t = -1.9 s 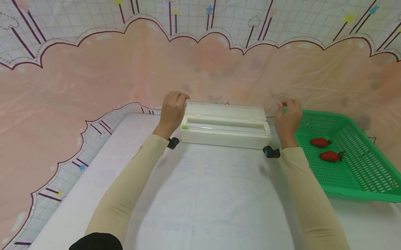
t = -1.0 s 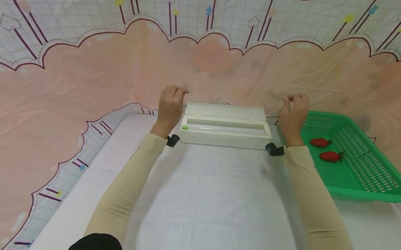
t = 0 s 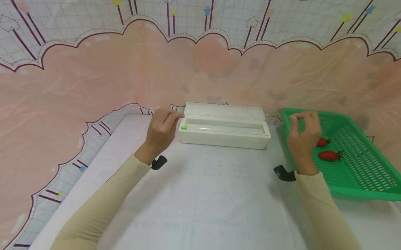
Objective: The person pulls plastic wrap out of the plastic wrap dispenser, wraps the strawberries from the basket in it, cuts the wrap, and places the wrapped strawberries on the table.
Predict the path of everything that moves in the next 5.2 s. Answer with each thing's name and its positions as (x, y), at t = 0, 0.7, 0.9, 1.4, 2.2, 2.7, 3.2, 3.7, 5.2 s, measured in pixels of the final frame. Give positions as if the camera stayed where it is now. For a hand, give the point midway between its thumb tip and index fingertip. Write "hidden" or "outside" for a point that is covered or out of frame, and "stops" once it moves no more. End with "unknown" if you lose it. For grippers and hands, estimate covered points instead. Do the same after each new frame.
clear plastic wrap sheet: (232, 124) (226, 159) (225, 161) (224, 161) (222, 161) (222, 161) (225, 160) stops
left hand: (176, 114) (179, 179) (178, 182) (180, 181) (181, 133) (180, 128) (191, 168) (185, 177) (187, 174)
right hand: (288, 115) (270, 183) (266, 186) (260, 185) (245, 184) (246, 184) (273, 133) (316, 121) (325, 147)

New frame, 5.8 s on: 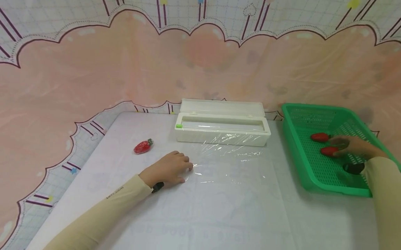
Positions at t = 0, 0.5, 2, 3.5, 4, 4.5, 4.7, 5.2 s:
red strawberry: (330, 151) (331, 151) (329, 148) (340, 131) (320, 127) (286, 135) (274, 139) (252, 150)
right hand: (324, 149) (327, 153) (325, 151) (335, 132) (316, 129) (282, 135) (271, 139) (248, 150)

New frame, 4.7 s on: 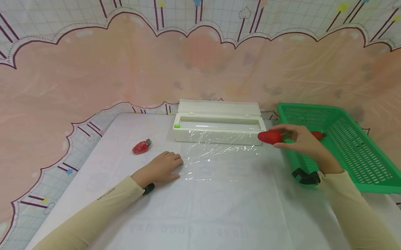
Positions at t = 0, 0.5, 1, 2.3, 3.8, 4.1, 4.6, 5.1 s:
red strawberry: (270, 137) (249, 148) (237, 156) (221, 165) stops
right hand: (267, 137) (245, 149) (233, 157) (217, 166) (236, 164) (257, 177) (259, 182) (259, 181)

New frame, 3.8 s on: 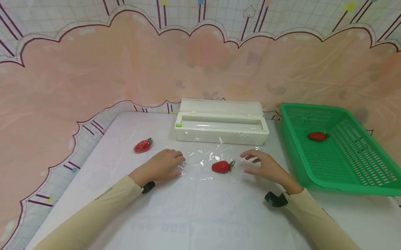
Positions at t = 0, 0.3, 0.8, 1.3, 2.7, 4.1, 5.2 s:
clear plastic wrap sheet: (222, 156) (222, 156) (223, 157) (222, 156) (222, 152) (227, 151) (224, 147)
left hand: (179, 168) (175, 174) (171, 180) (174, 175) (176, 158) (221, 167) (220, 159)
right hand: (238, 164) (258, 178) (261, 183) (260, 182) (256, 162) (254, 157) (222, 163)

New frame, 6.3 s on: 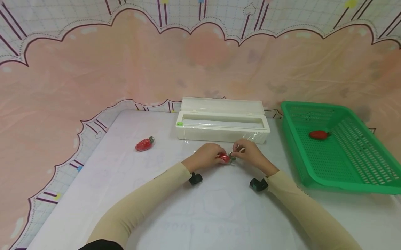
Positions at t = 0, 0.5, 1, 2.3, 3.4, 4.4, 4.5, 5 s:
clear plastic wrap sheet: (225, 144) (224, 143) (225, 141) (223, 140) (224, 139) stops
red strawberry: (225, 159) (224, 156) (225, 156) (224, 152) (225, 148) (227, 141) stops
left hand: (222, 160) (221, 157) (221, 153) (215, 150) (217, 148) (219, 138) stops
right hand: (229, 154) (224, 159) (225, 157) (223, 153) (223, 149) (226, 138) (226, 139) (225, 142)

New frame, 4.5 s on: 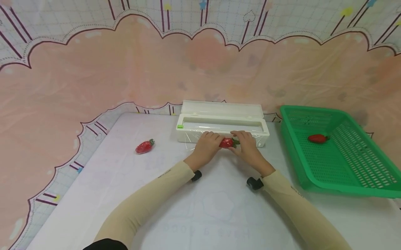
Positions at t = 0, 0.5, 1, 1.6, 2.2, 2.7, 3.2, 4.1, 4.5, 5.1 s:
clear plastic wrap sheet: (224, 138) (224, 139) (223, 142) (222, 142) (230, 145) stops
green cutter slider: (180, 127) (180, 127) (180, 127) (180, 127) (180, 127) (180, 127) hidden hidden hidden (216, 128)
left hand: (218, 142) (219, 143) (220, 143) (205, 143) (180, 128) stops
right hand: (225, 141) (225, 144) (223, 147) (227, 145) (196, 128) (178, 131) (178, 131) (184, 127) (191, 128) (211, 129)

